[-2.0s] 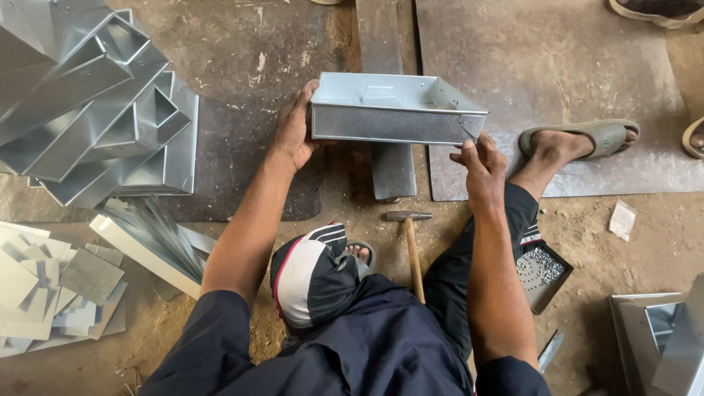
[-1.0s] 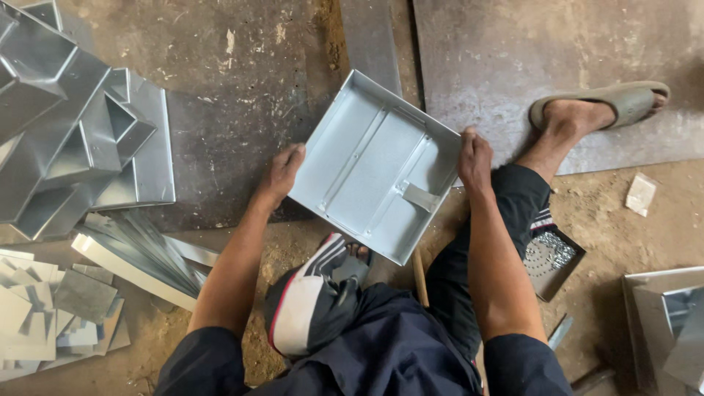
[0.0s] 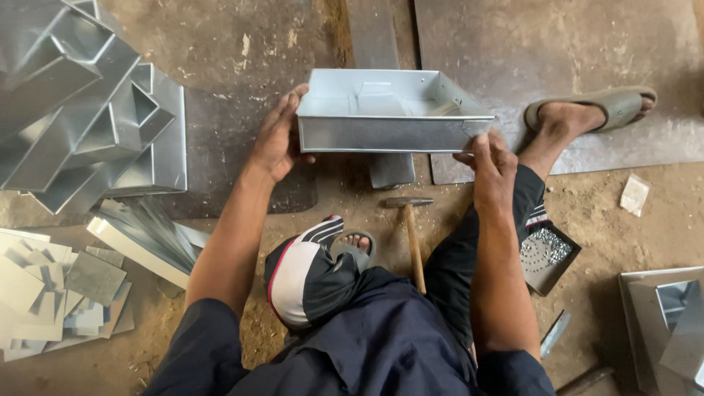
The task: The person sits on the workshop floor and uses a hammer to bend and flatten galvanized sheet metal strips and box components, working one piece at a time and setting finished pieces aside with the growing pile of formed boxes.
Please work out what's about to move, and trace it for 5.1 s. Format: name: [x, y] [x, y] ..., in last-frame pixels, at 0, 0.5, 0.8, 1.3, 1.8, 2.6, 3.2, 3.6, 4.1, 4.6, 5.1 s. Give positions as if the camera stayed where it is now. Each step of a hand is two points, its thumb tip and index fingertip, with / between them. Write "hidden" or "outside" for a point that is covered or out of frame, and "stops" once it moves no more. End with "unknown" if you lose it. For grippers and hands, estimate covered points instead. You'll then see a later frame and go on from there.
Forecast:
square galvanized metal box: [391, 112] [389, 104] [385, 119] [380, 149] [413, 149] [382, 161] [381, 132] [413, 158] [394, 149] [393, 149] [404, 152]
wooden-handled hammer: [412, 233] [412, 233] [412, 233] [412, 233] [412, 233] [412, 233] [412, 233] [412, 233] [412, 233] [412, 233] [435, 228]
small thin metal punch: [471, 134] hidden hidden hidden [467, 203] hidden hidden hidden hidden hidden hidden
left hand: [291, 100]/[306, 89] [293, 84]/[307, 76] [300, 126]/[297, 111] [325, 134]/[326, 147] [335, 168]/[328, 159] [329, 179]/[322, 170] [331, 169]/[324, 159] [333, 182]/[325, 171] [335, 139]/[328, 126] [332, 110]/[320, 117] [341, 153]/[335, 144]
right hand: [485, 139]/[475, 129] [479, 123]/[464, 125] [486, 149]/[463, 156] [440, 171]/[447, 182] [454, 172]/[453, 161] [515, 253]/[517, 247] [551, 252]/[550, 250] [422, 215]/[423, 210] [399, 189]/[399, 185] [400, 193]/[405, 185] [433, 263]/[429, 271]

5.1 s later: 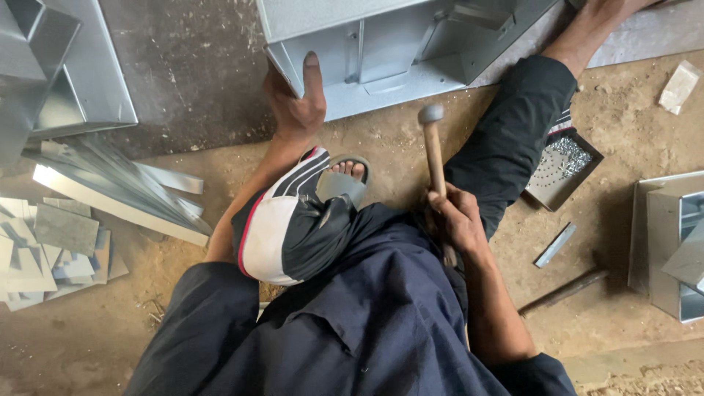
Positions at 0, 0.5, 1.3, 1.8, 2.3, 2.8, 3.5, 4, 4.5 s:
square galvanized metal box: [396, 49] [441, 53] [432, 52] [431, 38] [398, 37] [381, 55] [397, 35] [392, 80] [414, 50]
wooden-handled hammer: [437, 171] [418, 141] [443, 139] [412, 130] [405, 144] [410, 194] stops
left hand: [310, 58]/[302, 45] [323, 80]/[303, 59] [330, 82]/[290, 50] [337, 85]/[287, 45] outside [289, 93]/[275, 61] [281, 2]/outside [311, 83]/[297, 86] [313, 80]/[298, 64]
right hand: [430, 189]/[426, 197] [421, 156]/[419, 167] [432, 170]/[418, 180] [413, 158]/[415, 179] [394, 157]/[408, 149] [435, 150]/[419, 153] [423, 114]/[417, 108] [446, 120]/[439, 126] [474, 69]/[477, 57]

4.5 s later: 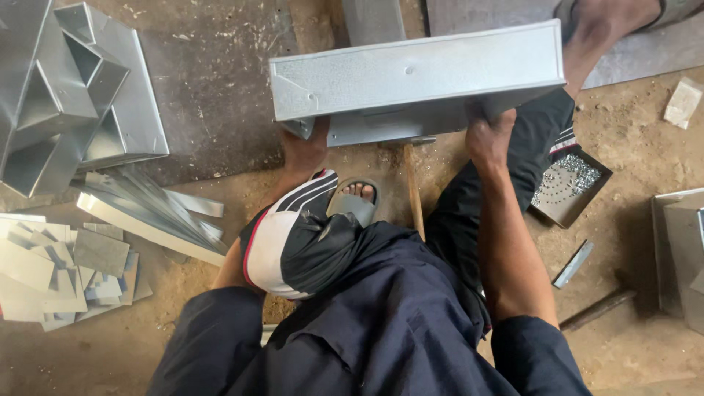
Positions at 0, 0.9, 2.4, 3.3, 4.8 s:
square galvanized metal box: [416, 82] [396, 104] [389, 79] [436, 83] [443, 84]
wooden-handled hammer: [411, 178] [411, 178] [411, 171] [429, 157] [418, 156]
left hand: [325, 112]/[312, 100] [342, 123]/[338, 109] [316, 61]/[309, 53] [334, 112]/[320, 97] [338, 114]/[330, 103]
right hand: [472, 96]/[474, 85] [540, 188]/[540, 189] [397, 172]/[414, 166] [438, 180]/[432, 197] [425, 175]/[430, 186]

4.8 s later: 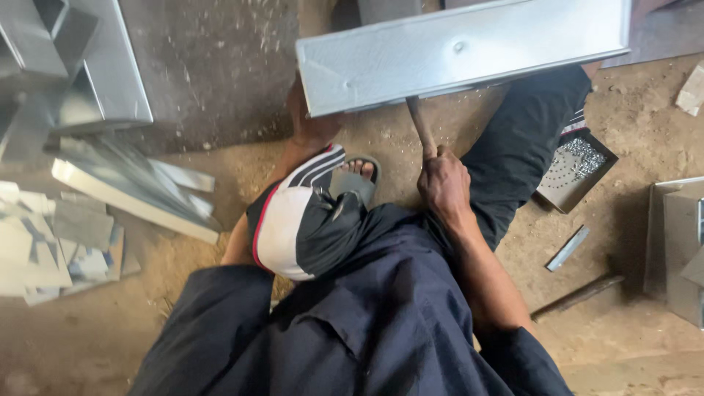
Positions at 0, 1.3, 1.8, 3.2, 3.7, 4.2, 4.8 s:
square galvanized metal box: [460, 53] [457, 33] [387, 2] outside outside outside hidden
wooden-handled hammer: [424, 132] [431, 144] [403, 144] stops
left hand: [342, 82]/[333, 69] [337, 75]/[326, 58] [319, 7]/[310, 24] [369, 127]/[388, 106] [358, 156]/[379, 139] [331, 125]/[345, 112] [307, 192]/[310, 174]
right hand: [430, 153]/[434, 164] [432, 159]/[427, 187] [425, 121]/[427, 109] outside outside outside [374, 139]/[376, 148]

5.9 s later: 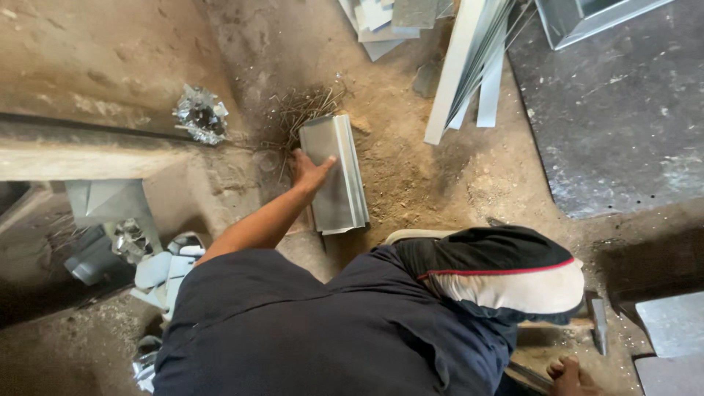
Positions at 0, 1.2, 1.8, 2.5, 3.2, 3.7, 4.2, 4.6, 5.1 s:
galvanized panel with folded edges: [328, 174] [333, 158] [621, 137] [627, 124] [624, 134] stops
bundle of long metal strips: [468, 66] [468, 66] [468, 66] [468, 66] [472, 51] [460, 60] [454, 71] [458, 63] [463, 52]
left hand: [335, 156]/[299, 145] [338, 142]/[323, 127] [635, 164]/[697, 149] [620, 186]/[657, 144] [460, 68]/[442, 62] [442, 93]/[425, 84] [442, 117]/[429, 90] [437, 90]/[436, 63] [488, 117]/[505, 117]
right hand: [568, 346]/[557, 352] [584, 352]/[572, 352] [565, 368]/[562, 363] [550, 353]/[543, 352] [559, 347]/[554, 346] [544, 352]/[540, 352] [546, 348]/[542, 347] [546, 353]/[542, 351] [553, 352]/[547, 351]

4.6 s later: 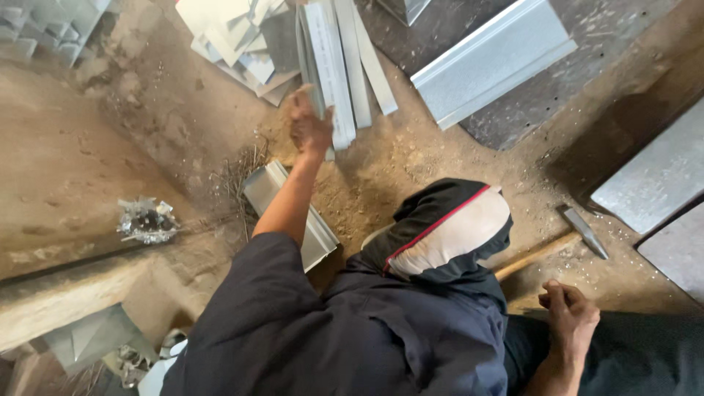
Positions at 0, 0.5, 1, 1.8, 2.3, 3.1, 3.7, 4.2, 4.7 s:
wooden-handled hammer: [553, 246] [553, 246] [553, 246] [572, 290] [691, 261] [681, 256] [617, 309] stops
narrow galvanized metal strip: [376, 68] [371, 62] [509, 166] [557, 166] [559, 165] [560, 164] [665, 205] outside [678, 251]
left hand: [331, 104]/[316, 84] [385, 104]/[398, 97] [541, 217]/[597, 179] [580, 191]/[605, 166] [589, 190]/[603, 172] [589, 188]/[607, 170] [693, 160]/outside [575, 282]/outside [591, 265]/[696, 206]
right hand: [552, 282]/[550, 282] [555, 277]/[553, 279] [550, 199]/[543, 209] [541, 293]/[534, 308] [638, 285]/[618, 288] [614, 276]/[594, 288] [595, 226]/[583, 221] [598, 236]/[591, 227] [661, 240]/[659, 222]

